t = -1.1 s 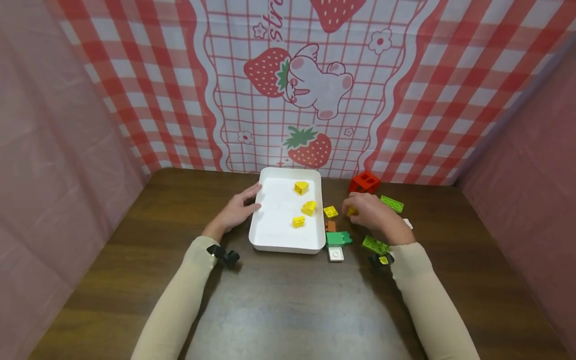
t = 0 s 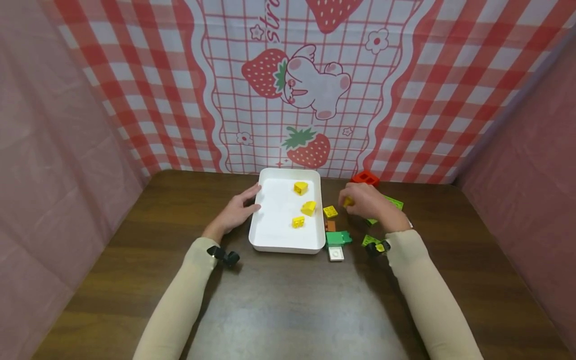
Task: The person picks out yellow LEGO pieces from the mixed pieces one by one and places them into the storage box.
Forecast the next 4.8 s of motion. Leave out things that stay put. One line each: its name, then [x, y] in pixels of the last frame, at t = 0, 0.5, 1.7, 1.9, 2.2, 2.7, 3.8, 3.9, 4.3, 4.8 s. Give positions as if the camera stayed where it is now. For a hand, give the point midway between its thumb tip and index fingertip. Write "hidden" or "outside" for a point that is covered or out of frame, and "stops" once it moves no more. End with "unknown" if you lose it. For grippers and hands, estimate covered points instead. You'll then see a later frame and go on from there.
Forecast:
yellow sloped LEGO brick: [348, 202] [347, 197] [339, 188] [337, 186] [335, 186] [331, 183] [321, 180] [319, 181] [310, 182] [302, 184]
right hand: [347, 209] [346, 204] [336, 194] [335, 193] [333, 191] [329, 188] [319, 187] [318, 187] [310, 189] [303, 191]

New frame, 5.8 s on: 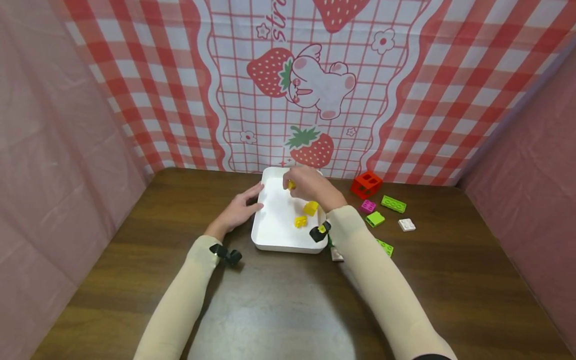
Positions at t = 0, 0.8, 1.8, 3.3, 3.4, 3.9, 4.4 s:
yellow sloped LEGO brick: [292, 186] [289, 196] [287, 208] stops
right hand: [293, 192] [291, 202] [290, 216] stops

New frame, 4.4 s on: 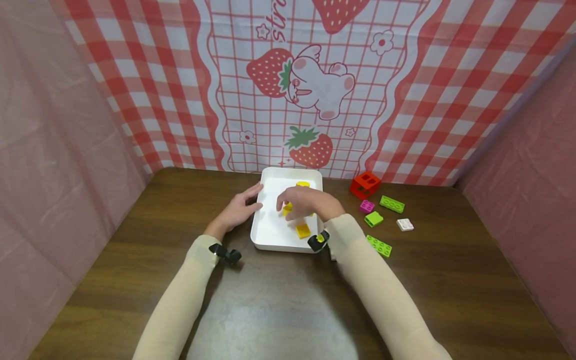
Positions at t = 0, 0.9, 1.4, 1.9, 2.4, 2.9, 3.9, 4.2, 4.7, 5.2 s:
right hand: [288, 216] [292, 211] [299, 211] [307, 211] [313, 211] [319, 209] [334, 205] stops

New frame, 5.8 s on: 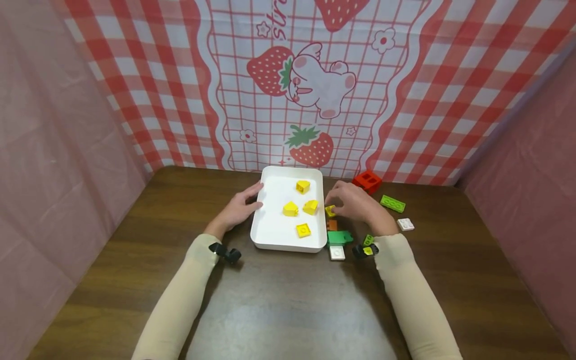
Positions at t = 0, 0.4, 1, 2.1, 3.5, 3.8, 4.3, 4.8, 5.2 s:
small yellow square LEGO plate: [330, 211] [330, 211] [333, 209] [337, 209] [339, 212] [340, 211] [341, 209] [342, 205] [343, 201]
right hand: [333, 210] [333, 211] [332, 213] [334, 218] [338, 222] [339, 221] [340, 218] [340, 214] [339, 209]

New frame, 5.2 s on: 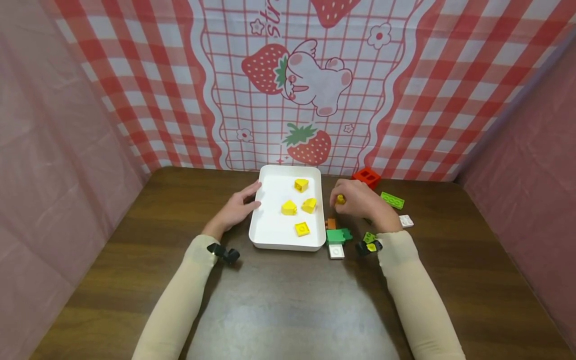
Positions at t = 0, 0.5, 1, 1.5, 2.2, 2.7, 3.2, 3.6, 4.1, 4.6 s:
small yellow square LEGO plate: [340, 199] [340, 196] [337, 194] [336, 191] [333, 190] [334, 183] [329, 183] [323, 178] [316, 176] [309, 173]
right hand: [338, 207] [337, 206] [334, 201] [333, 198] [329, 195] [330, 190] [325, 188] [320, 185] [313, 184] [306, 181]

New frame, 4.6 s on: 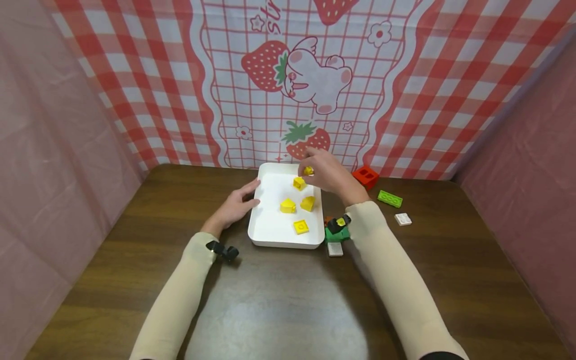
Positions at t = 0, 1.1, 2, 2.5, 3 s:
small yellow square LEGO plate: [309, 171] [298, 181] [295, 189] [295, 193] [295, 194]
right hand: [305, 179] [298, 191] [295, 200] stops

